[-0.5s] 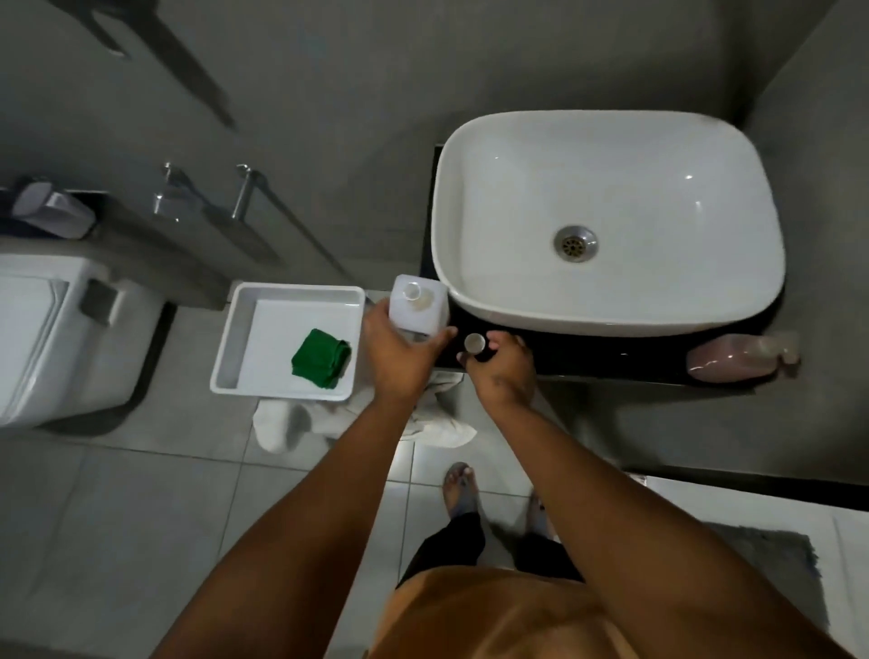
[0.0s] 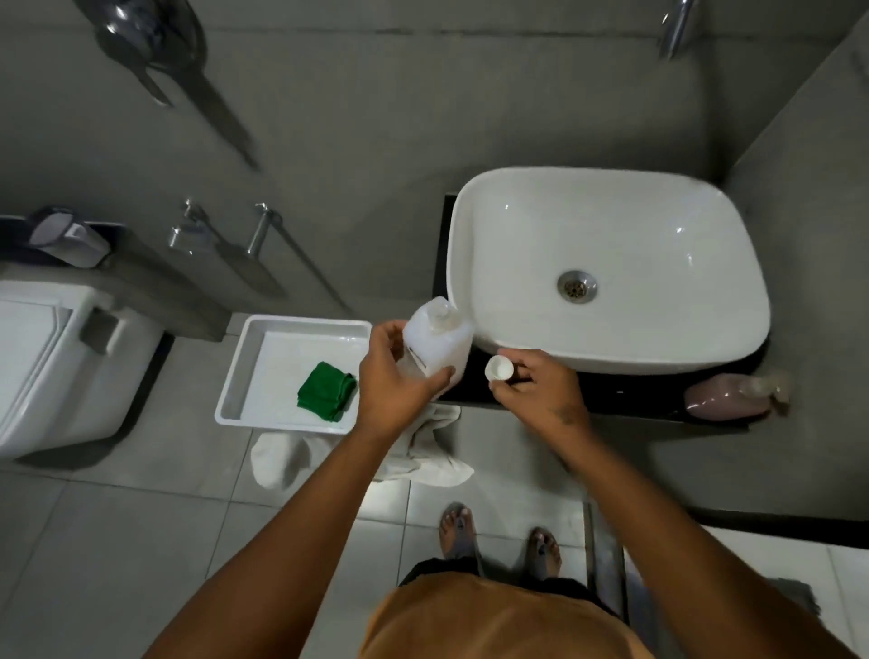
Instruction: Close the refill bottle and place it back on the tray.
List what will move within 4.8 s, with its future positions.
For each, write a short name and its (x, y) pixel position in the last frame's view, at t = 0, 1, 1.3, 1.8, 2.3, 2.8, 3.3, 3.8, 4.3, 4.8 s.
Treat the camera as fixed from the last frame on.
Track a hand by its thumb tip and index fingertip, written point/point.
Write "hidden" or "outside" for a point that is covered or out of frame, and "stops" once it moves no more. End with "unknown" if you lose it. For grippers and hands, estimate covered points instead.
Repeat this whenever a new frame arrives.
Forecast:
white plastic refill bottle: (436, 342) (683, 348) (701, 347) (732, 324) (726, 288) (726, 270) (722, 267) (701, 269) (529, 293) (213, 358)
small white bottle cap: (500, 368) (769, 296) (775, 276) (784, 244) (793, 214) (811, 192) (805, 191) (728, 183) (539, 239) (211, 338)
left hand: (454, 371)/(411, 328) (627, 360)/(589, 281) (639, 352)/(599, 274) (660, 339)/(615, 255) (657, 319)/(612, 236) (659, 303)/(613, 219) (655, 300)/(613, 217) (651, 294)/(601, 224) (554, 318)/(479, 274) (252, 373)/(217, 351)
right hand: (493, 385)/(492, 357) (671, 277)/(659, 256) (626, 223)/(700, 245) (631, 245)/(668, 213) (682, 227)/(644, 198) (690, 193)/(694, 172) (684, 199)/(700, 162) (630, 197)/(636, 182) (531, 224)/(507, 255) (250, 331)/(248, 331)

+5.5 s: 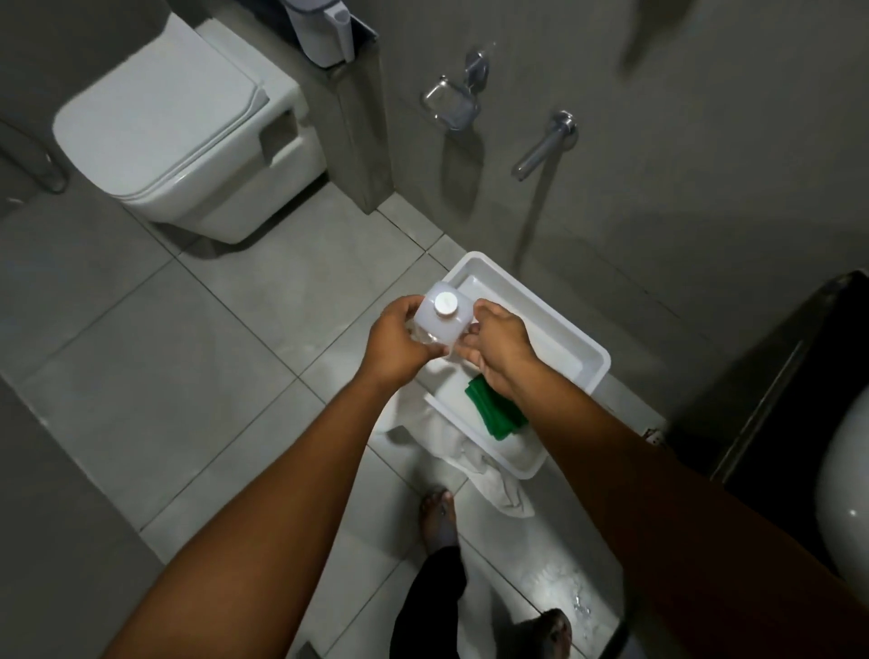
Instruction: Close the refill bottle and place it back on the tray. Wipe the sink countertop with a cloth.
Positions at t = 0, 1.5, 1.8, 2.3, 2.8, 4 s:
white plastic refill bottle: (443, 319) (469, 334) stops
green cloth: (494, 406) outside outside outside (801, 609) (810, 631)
left hand: (448, 351)/(424, 307) outside outside outside outside outside
right hand: (477, 309)/(469, 303) outside outside outside (800, 626)/(828, 614) outside/(824, 629)

